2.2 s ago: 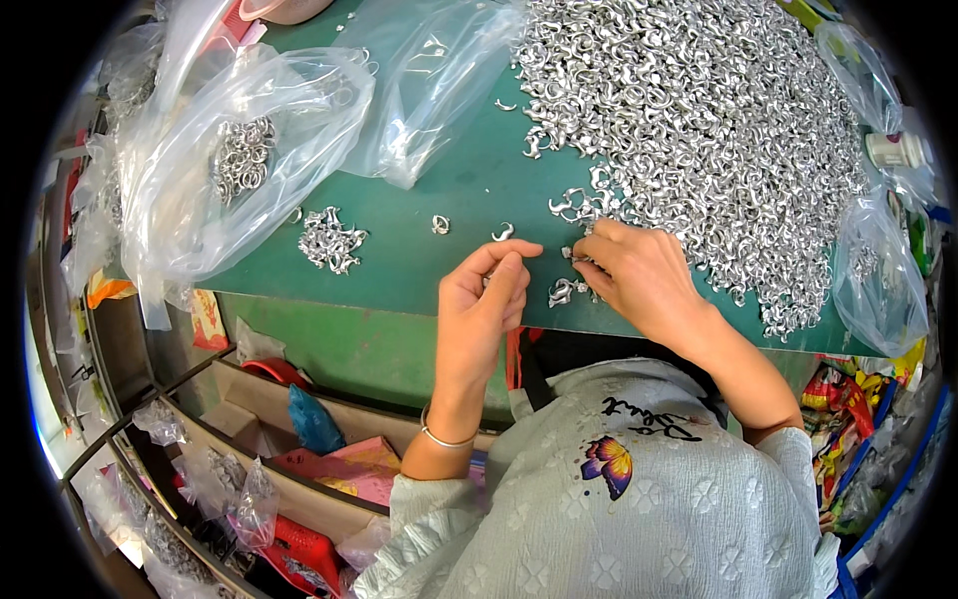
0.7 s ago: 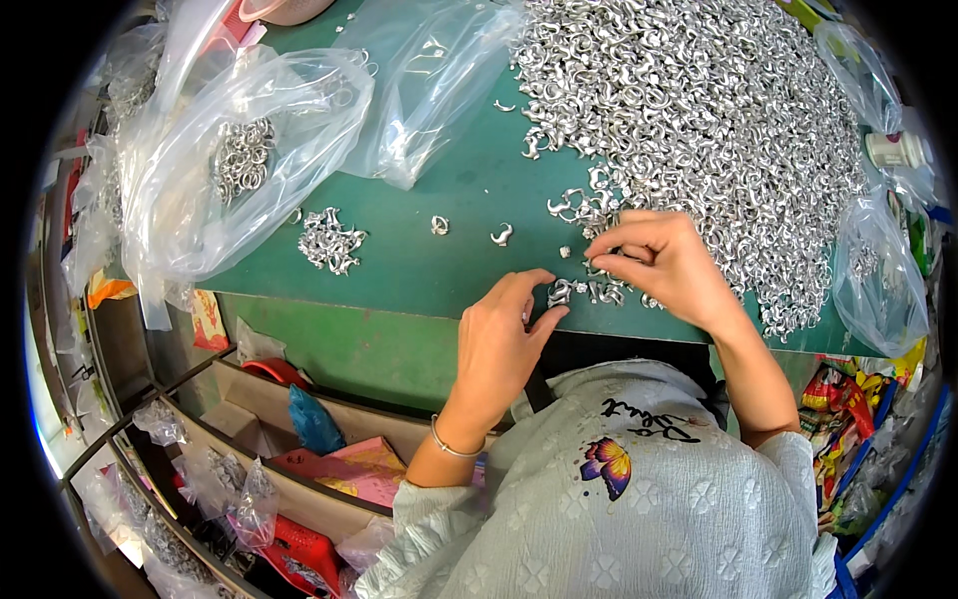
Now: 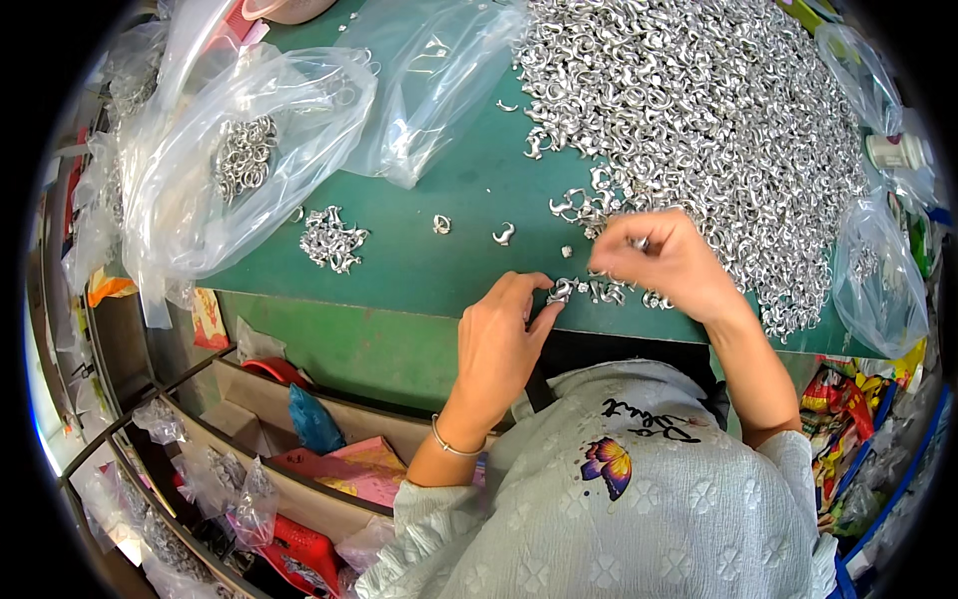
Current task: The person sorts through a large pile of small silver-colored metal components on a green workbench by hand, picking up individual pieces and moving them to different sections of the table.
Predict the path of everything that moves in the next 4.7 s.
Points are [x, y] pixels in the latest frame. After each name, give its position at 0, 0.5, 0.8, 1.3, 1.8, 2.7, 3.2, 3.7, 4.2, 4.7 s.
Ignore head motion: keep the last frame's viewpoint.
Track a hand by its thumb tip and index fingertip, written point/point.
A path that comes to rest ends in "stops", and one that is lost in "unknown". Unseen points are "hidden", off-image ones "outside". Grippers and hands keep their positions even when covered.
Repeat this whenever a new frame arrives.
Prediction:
handful of silver metal components: hidden hidden hidden hidden hidden [534, 277] [564, 252] [519, 279] [506, 280] [549, 339]
small bunch of silver metal components: [641, 244] hidden hidden hidden [661, 249] [695, 268] [696, 273] [697, 278] hidden hidden
left hand: [556, 306]/[542, 285] [554, 304]/[542, 286] [552, 303]/[545, 287] [569, 303]/[558, 286] [592, 302]/[582, 291] [569, 265]/[559, 259] [578, 242]/[567, 238] [503, 221]/[533, 254] [495, 231]/[526, 224] [553, 291]/[586, 297]
right hand: [596, 271]/[595, 265] [586, 288]/[585, 274] [590, 272]/[595, 267] [630, 237]/[625, 254] [619, 265]/[619, 257] [669, 268]/[661, 277] [638, 299]/[638, 282] [686, 249]/[683, 271] [613, 301]/[626, 285] [625, 295]/[629, 286]

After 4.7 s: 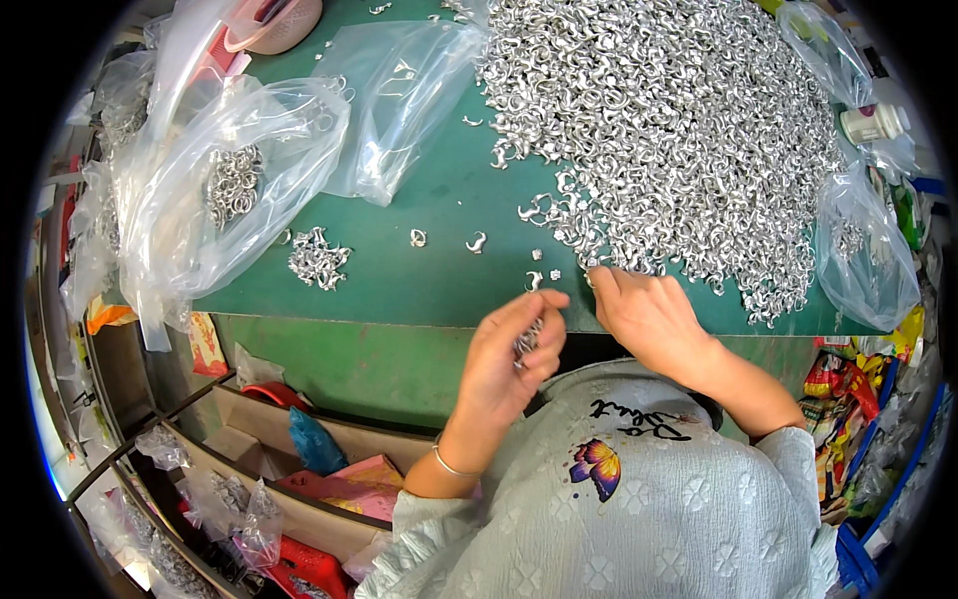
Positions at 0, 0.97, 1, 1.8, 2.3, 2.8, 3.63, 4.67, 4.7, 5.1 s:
handful of silver metal components: [527, 341] hidden hidden hidden [536, 327] [528, 329] [523, 297] [532, 299] [533, 297] [543, 272]
small bunch of silver metal components: hidden hidden hidden [652, 259] [654, 255] [655, 251] [640, 247] [645, 232] [648, 229] [672, 216]
left hand: [527, 295]/[560, 298] [553, 289]/[584, 310] [557, 291]/[586, 308] [576, 298]/[569, 292] [561, 293]/[561, 289] [563, 295]/[561, 287] [521, 250]/[540, 285] [564, 265]/[565, 256] [568, 261]/[566, 251] [572, 248]/[567, 245]
right hand: [602, 294]/[605, 285] [618, 235]/[624, 223] [621, 234]/[626, 221] [617, 252]/[612, 259] [596, 263]/[605, 257] [625, 244]/[623, 249] [599, 254]/[601, 244] [650, 189]/[634, 207] [649, 189]/[635, 206] [626, 213]/[617, 201]

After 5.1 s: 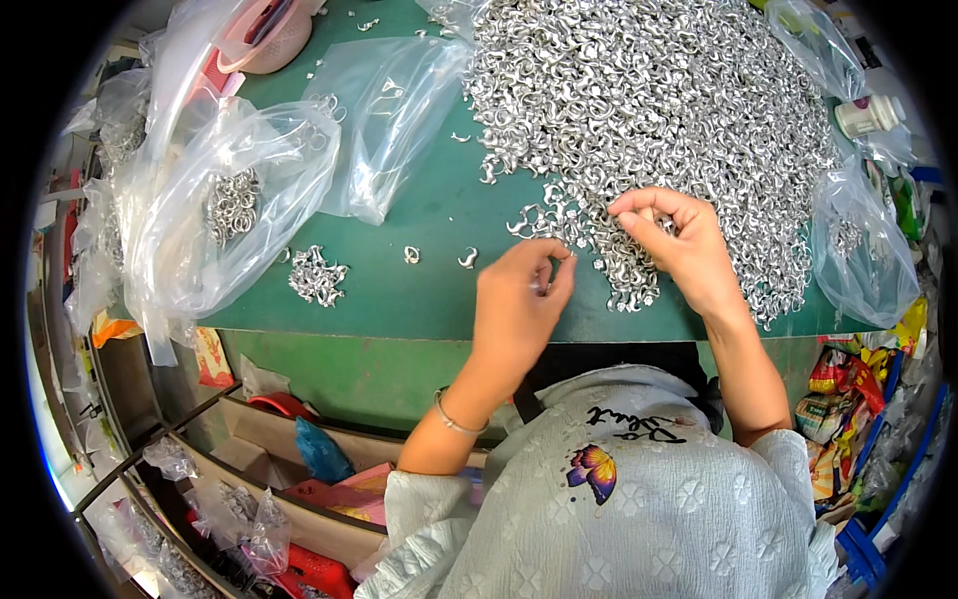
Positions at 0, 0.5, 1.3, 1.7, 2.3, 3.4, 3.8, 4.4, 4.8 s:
handful of silver metal components: [536, 283] hidden hidden [493, 263] [485, 246] [491, 236] [493, 233] [488, 222] [484, 215]
small bunch of silver metal components: [663, 223] hidden hidden hidden [617, 219] hidden hidden hidden [608, 218]
left hand: [564, 259]/[559, 256] [523, 247]/[535, 255] [508, 229]/[518, 238] [523, 240]/[520, 237] [506, 229]/[505, 217] [530, 211]/[525, 198] [512, 221]/[504, 210] [519, 208]/[514, 196] [530, 208]/[517, 197]
right hand: [616, 222]/[607, 211] [590, 229]/[592, 221] [593, 231]/[596, 221] [575, 241]/[582, 230] [582, 214]/[571, 215] [604, 167]/[592, 195] [565, 237]/[561, 220] [592, 204]/[586, 201] [575, 216]/[584, 212]

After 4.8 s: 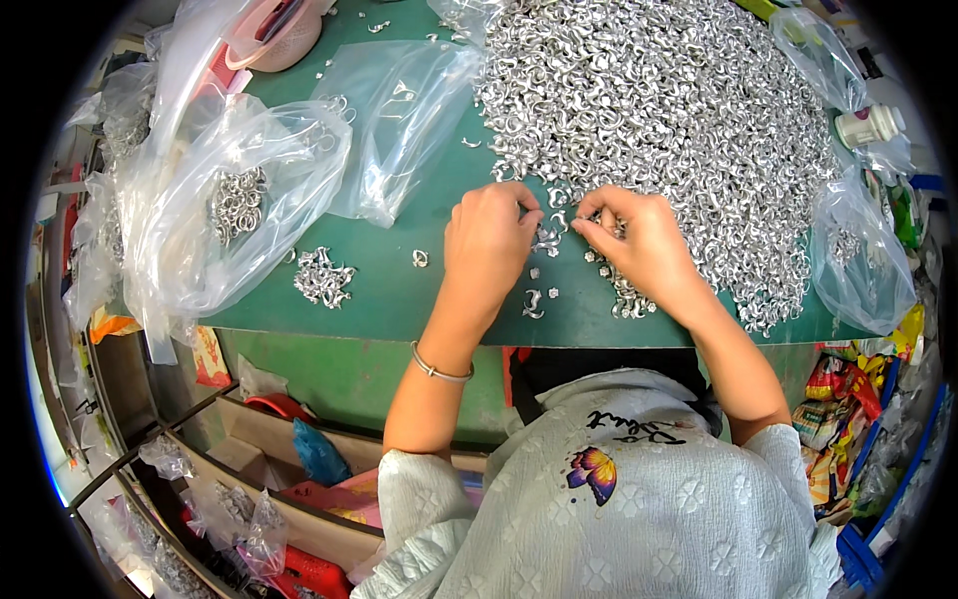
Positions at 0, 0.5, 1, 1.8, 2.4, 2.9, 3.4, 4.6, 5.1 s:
handful of silver metal components: [492, 221] [488, 212] [504, 243] [513, 241] [520, 248] [516, 263] [510, 277] hidden [471, 263]
small bunch of silver metal components: [614, 226] [602, 232] [590, 237] [613, 256] [620, 253] hidden hidden hidden [631, 226]
left hand: [537, 215]/[525, 203] [522, 204]/[514, 204] [539, 224]/[533, 222] [546, 220]/[542, 221] [547, 227]/[562, 224] [556, 245]/[561, 227] [534, 261]/[535, 257] [536, 251]/[540, 242] [485, 224]/[495, 225]
right hand: [582, 224]/[590, 220] [554, 230]/[561, 222] [546, 246]/[547, 222] [570, 241]/[573, 229] [574, 246]/[574, 239] [584, 238]/[577, 244] [584, 258]/[590, 251] [566, 256]/[566, 241] [623, 176]/[620, 207]

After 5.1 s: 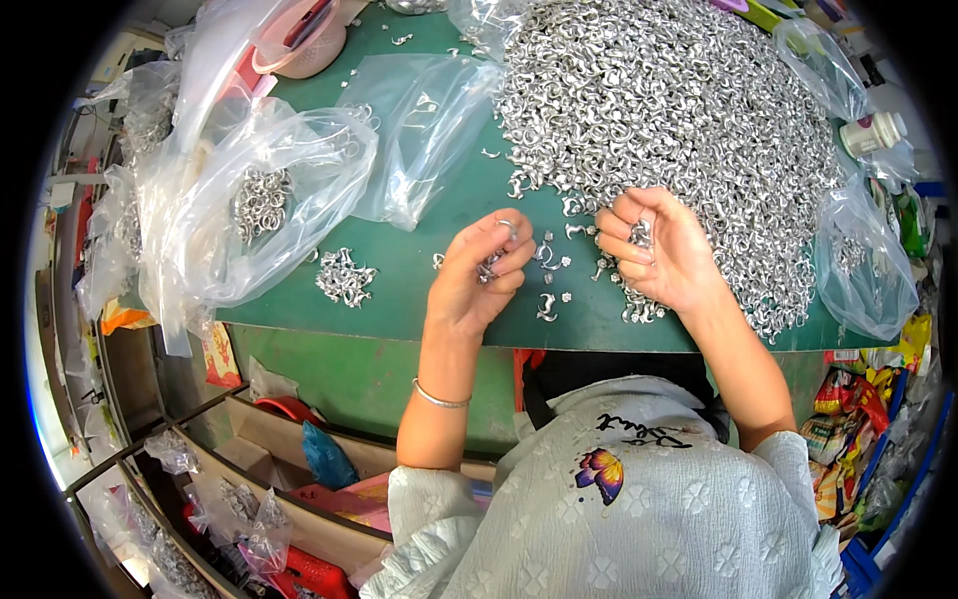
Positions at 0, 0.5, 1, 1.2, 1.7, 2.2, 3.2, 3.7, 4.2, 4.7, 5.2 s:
handful of silver metal components: [489, 265] [560, 280] [576, 273] [580, 272] [591, 275] [576, 280] [569, 267] [555, 261] [554, 265] [565, 277] [574, 286]
small bunch of silver metal components: [641, 234] [603, 238] hidden hidden hidden hidden hidden hidden hidden hidden hidden
left hand: [504, 228]/[513, 230] [526, 237]/[551, 224] [530, 230]/[571, 198] [529, 235]/[578, 197] [546, 233]/[595, 199] [535, 231]/[590, 199] [538, 226]/[576, 192] [519, 225]/[549, 186] [514, 228]/[548, 188] [525, 222]/[584, 202] [531, 223]/[584, 220]
right hand: [633, 187]/[630, 215] [612, 193]/[580, 218] [646, 230]/[622, 193] [645, 232]/[632, 194] [650, 228]/[637, 192] [603, 287]/[590, 272] [646, 219]/[648, 217] [602, 286]/[598, 256] [626, 256]/[632, 239] [578, 264]/[570, 249] [583, 261]/[576, 250]

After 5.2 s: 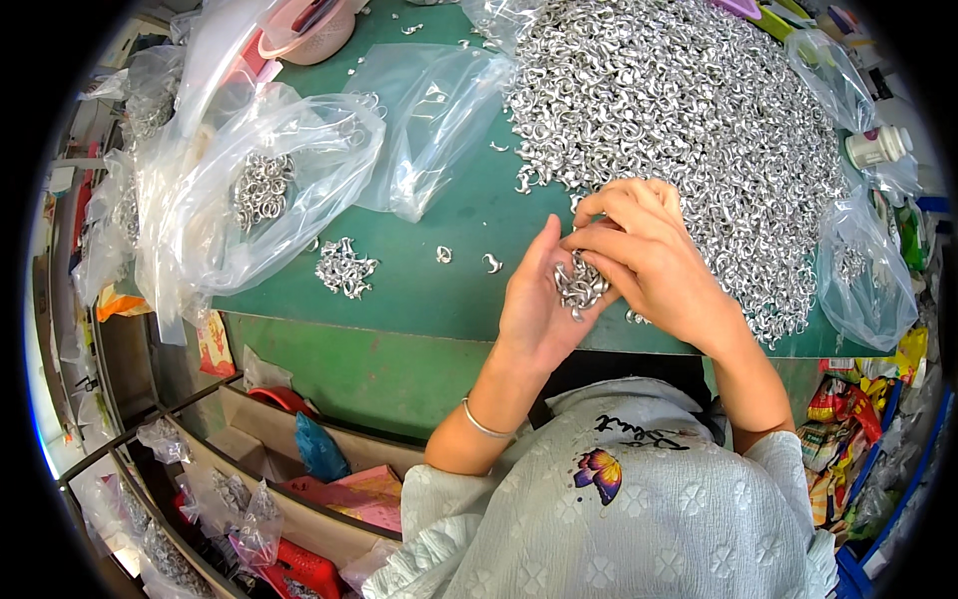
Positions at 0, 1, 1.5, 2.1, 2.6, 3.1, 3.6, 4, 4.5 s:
handful of silver metal components: [579, 285] [565, 304] [543, 286] [470, 319] [485, 319] [512, 344] [538, 332] [511, 324] [507, 326]
curved silver metal piece: hidden [613, 246] [602, 262] [509, 293] [515, 297] [508, 293] [508, 293] hidden hidden
left hand: [538, 220]/[593, 218] [566, 244]/[591, 236] [578, 264]/[591, 252] [501, 297]/[500, 284] [503, 303]/[501, 291] [542, 325]/[535, 316] [561, 316]/[556, 308] [500, 294]/[513, 303] [495, 278]/[516, 284]
right hand: [590, 260]/[583, 249] [624, 244]/[614, 234] [618, 254]/[602, 246] [587, 326]/[587, 312] [580, 309]/[583, 298] [620, 270]/[605, 276] [611, 246]/[609, 234] [615, 276]/[610, 264] [624, 261]/[622, 246]

